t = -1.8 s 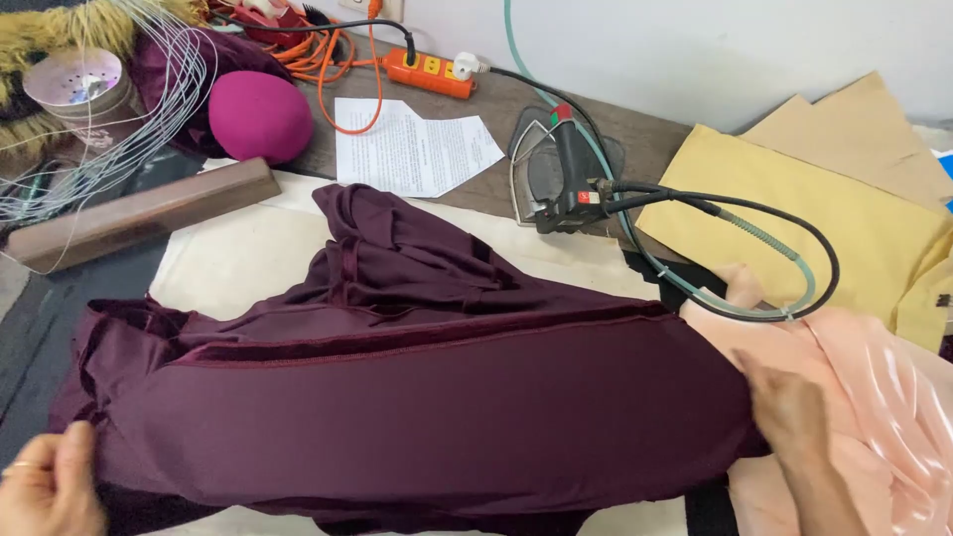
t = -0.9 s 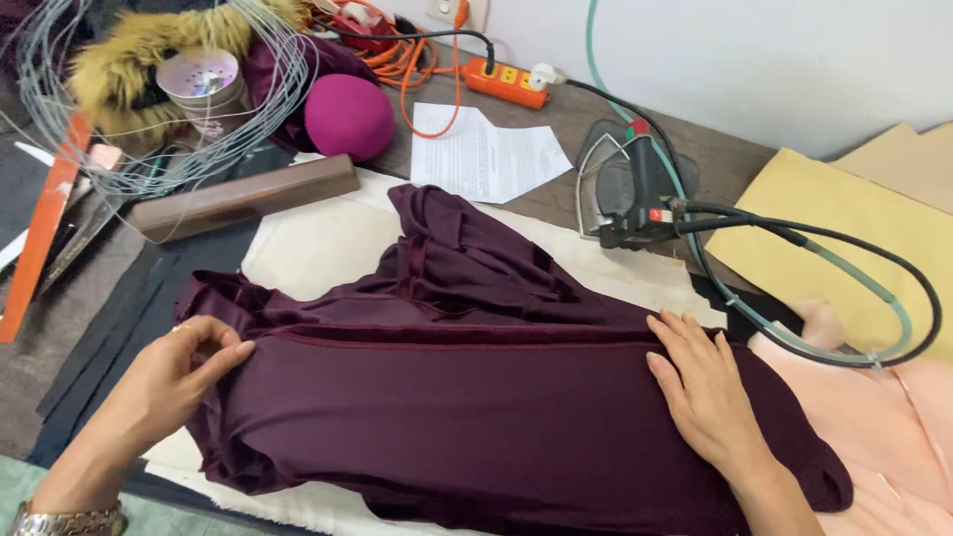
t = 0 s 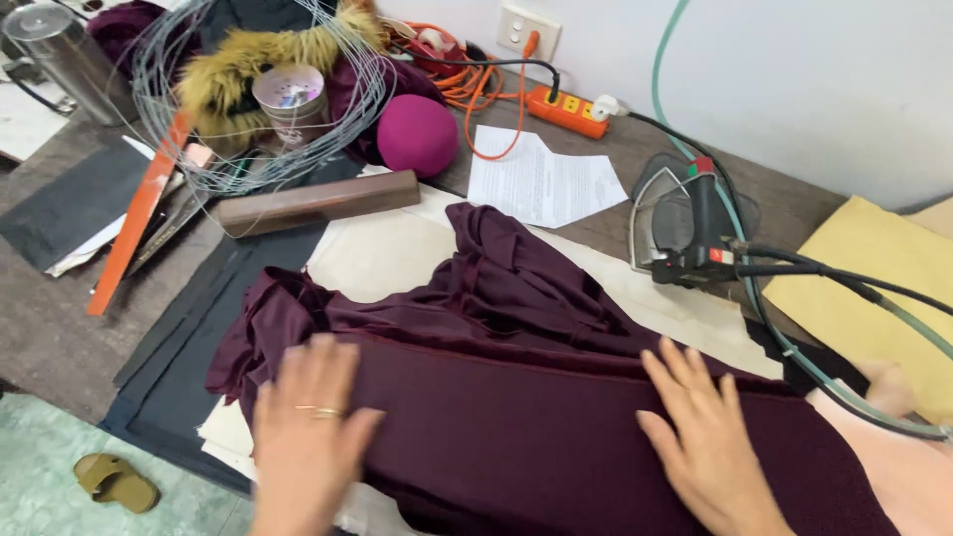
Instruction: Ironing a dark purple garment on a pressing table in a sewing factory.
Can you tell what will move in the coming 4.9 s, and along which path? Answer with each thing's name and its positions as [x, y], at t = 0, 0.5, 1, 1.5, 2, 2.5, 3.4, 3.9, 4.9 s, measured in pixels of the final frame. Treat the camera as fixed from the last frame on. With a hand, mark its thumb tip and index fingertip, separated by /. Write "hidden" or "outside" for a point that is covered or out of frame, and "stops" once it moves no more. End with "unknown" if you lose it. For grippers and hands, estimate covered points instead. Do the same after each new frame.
dark purple garment: [514, 402] [514, 400] [495, 391] [485, 390] stops
steam iron with black handle: [688, 226] [688, 226] [688, 226] [690, 238] [759, 251] [742, 461] [364, 431] [781, 461] [692, 242]
left hand: [375, 419]/[350, 346] [369, 381]/[347, 319] [397, 332]/[367, 312] [382, 329]/[347, 324] [386, 324]/[352, 326] [297, 360]/[281, 334] [158, 523]/[151, 504] [340, 351]/[331, 323] [352, 352]/[357, 338]
right hand: [644, 415]/[645, 355] [672, 405]/[666, 347] [760, 289]/[763, 257] [691, 171]/[690, 198] [762, 187]/[780, 231] [754, 449]/[760, 441] [318, 444]/[416, 410] [902, 408]/[847, 432] [695, 205]/[701, 225]

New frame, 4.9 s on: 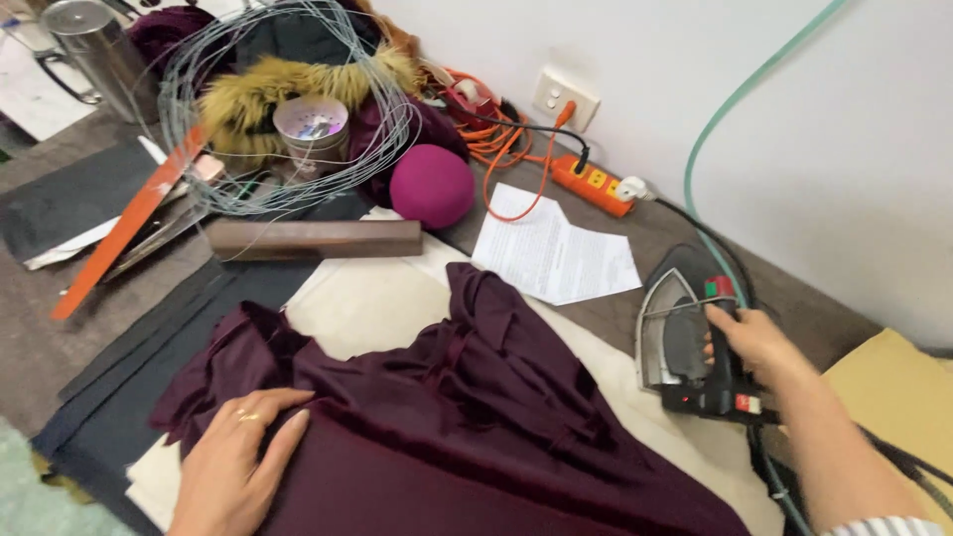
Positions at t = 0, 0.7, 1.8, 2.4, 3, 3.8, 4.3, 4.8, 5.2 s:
dark purple garment: [439, 432] [483, 489] [497, 488] [519, 486] [509, 485] [490, 482] [463, 464] stops
left hand: [303, 419]/[314, 400] [229, 438]/[268, 395] [138, 283]/[152, 278] [220, 449]/[242, 418] [217, 472]/[221, 424] [225, 438]/[229, 414] [257, 420]/[265, 386] [387, 439]/[384, 416] [384, 448]/[377, 422]
right hand: [706, 307]/[709, 328] outside outside outside outside outside outside [888, 494]/[870, 466] [706, 295]/[707, 319]

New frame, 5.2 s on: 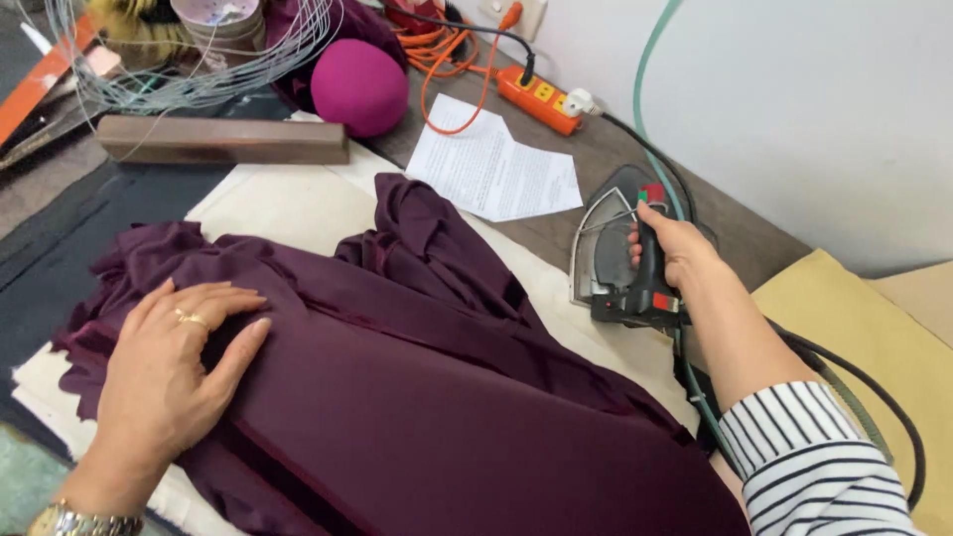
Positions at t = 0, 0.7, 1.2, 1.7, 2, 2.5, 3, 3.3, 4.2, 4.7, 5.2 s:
dark purple garment: [402, 380] [402, 380] [402, 380] [402, 380] [402, 380] [402, 380] [402, 380] [402, 380] [406, 377] [444, 383] [420, 402]
steam iron with black handle: [628, 261] outside [621, 533] [589, 523] outside [766, 380] [647, 253] [641, 255] stops
left hand: [264, 329]/[262, 306] [236, 294]/[232, 280] [232, 284]/[224, 285] [235, 284]/[224, 286] [232, 286]/[220, 287] [232, 296]/[225, 301] [231, 297]/[223, 315] [202, 291]/[199, 286] outside outside [36, 392]/[55, 369]
right hand: [637, 204]/[637, 229] outside [604, 518]/outside [565, 527]/outside outside [777, 311]/[790, 344] [653, 204]/[660, 224] [634, 217]/[645, 214] [558, 351]/[579, 373] [691, 392]/[684, 399] [549, 426]/[553, 413]

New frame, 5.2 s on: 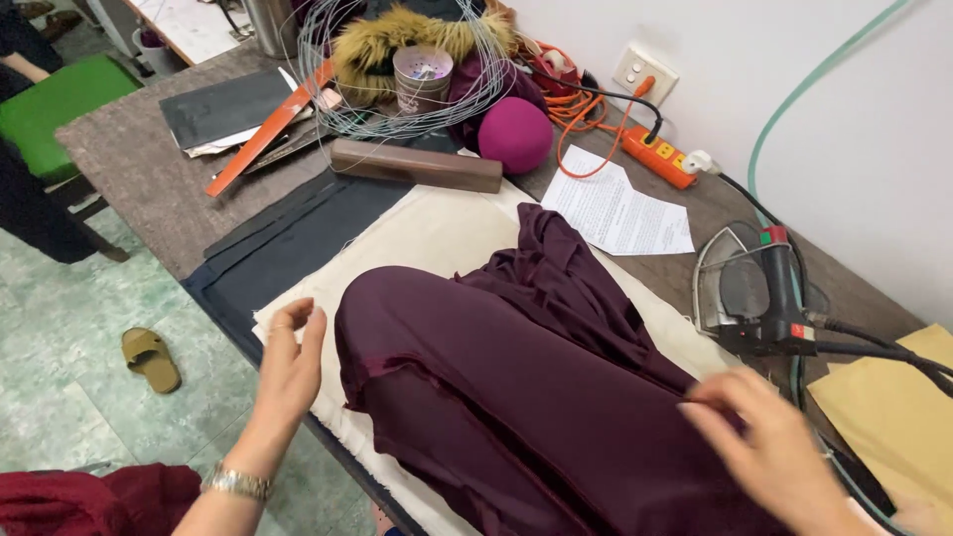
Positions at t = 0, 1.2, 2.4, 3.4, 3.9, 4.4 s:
dark purple garment: [543, 395] [524, 375] [512, 389] stops
steam iron with black handle: [753, 293] [753, 293] [805, 344] [415, 277] [661, 392] [837, 320]
left hand: [324, 316]/[322, 306] [310, 313]/[302, 322] [323, 301]/[320, 288] [277, 294]/[293, 304] [280, 351]/[291, 361] [305, 352]/[314, 363]
right hand: [690, 414]/[691, 407] [633, 426]/[621, 375] [838, 287]/[875, 356] [346, 254]/[425, 258] [674, 387]/[706, 394] [844, 267]/[861, 293]

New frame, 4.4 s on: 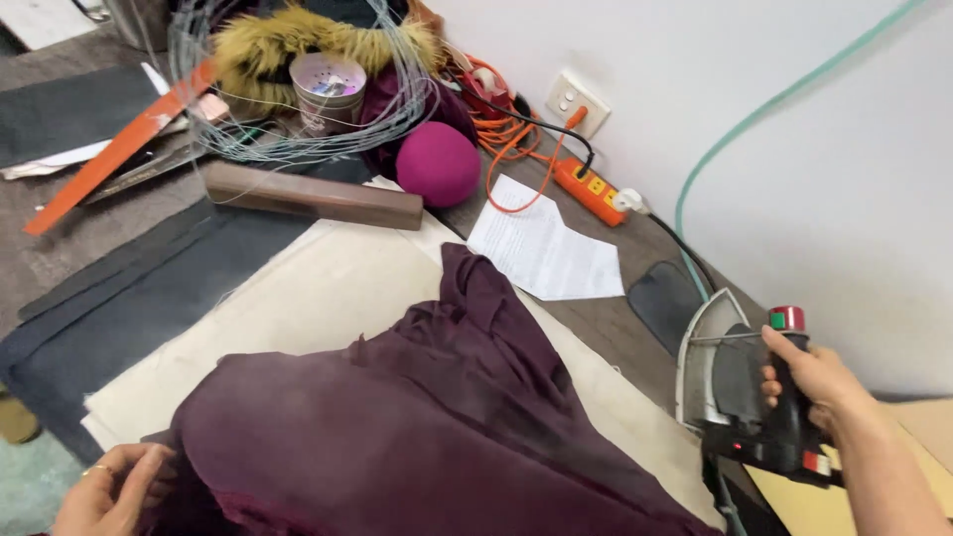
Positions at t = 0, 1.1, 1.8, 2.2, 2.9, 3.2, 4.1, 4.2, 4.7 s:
dark purple garment: [432, 424] [424, 422] [427, 423] [450, 426] [446, 421] [460, 419] [471, 444] [470, 443] [461, 447]
steam iron with black handle: [752, 390] [666, 359] stops
left hand: [157, 450]/[172, 459] [267, 531]/[269, 528] outside [142, 447]/[173, 432] [227, 327]/[255, 358] [232, 298]/[190, 343] [221, 320]/[232, 353] [219, 334]/[233, 361] [220, 345]/[234, 347]
right hand: [758, 331]/[773, 358] [450, 403]/[485, 431] [468, 411]/[483, 433] [534, 403]/[548, 428] [556, 460]/[554, 463] [650, 476]/[647, 473] outside outside [495, 424]/[485, 421]

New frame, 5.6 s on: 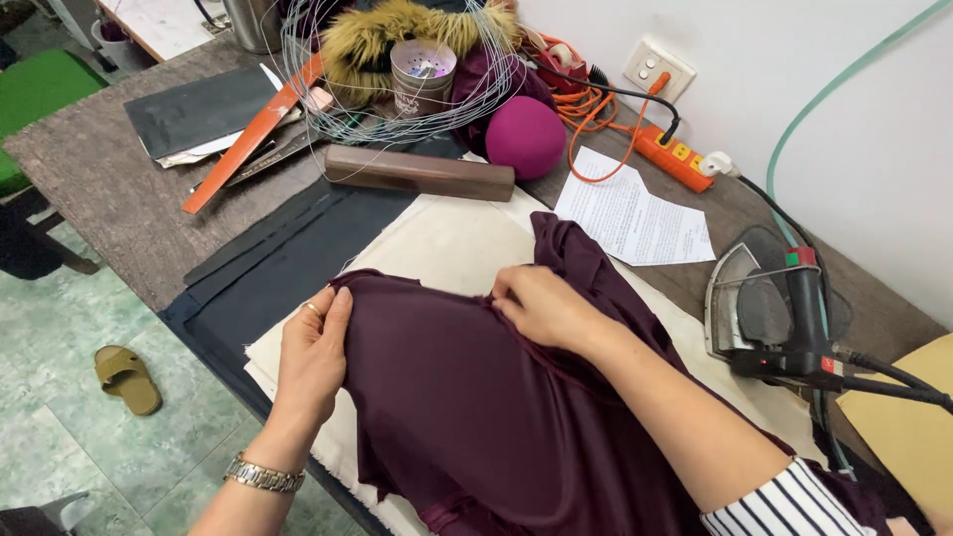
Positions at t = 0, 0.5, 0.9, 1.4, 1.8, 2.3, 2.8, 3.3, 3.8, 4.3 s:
dark purple garment: [536, 402] [558, 407] [575, 410] [593, 415] [566, 366] [559, 417] [558, 417] [542, 409] stops
left hand: [337, 296]/[357, 306] [336, 300]/[329, 305] [556, 420]/[550, 337] [597, 470]/[597, 379] [613, 472]/[618, 428] [516, 326]/[506, 327] [514, 315]/[502, 319] [496, 315]/[487, 301] [349, 285]/[374, 338] [351, 294]/[356, 324]
right hand: [496, 299]/[499, 302] [637, 365]/[665, 395] [655, 382]/[709, 401] [657, 362]/[667, 368] [619, 377]/[588, 344] [602, 371]/[607, 380] [616, 355]/[616, 360] [524, 431]/[527, 343] [525, 430]/[526, 341] [524, 434]/[536, 336]

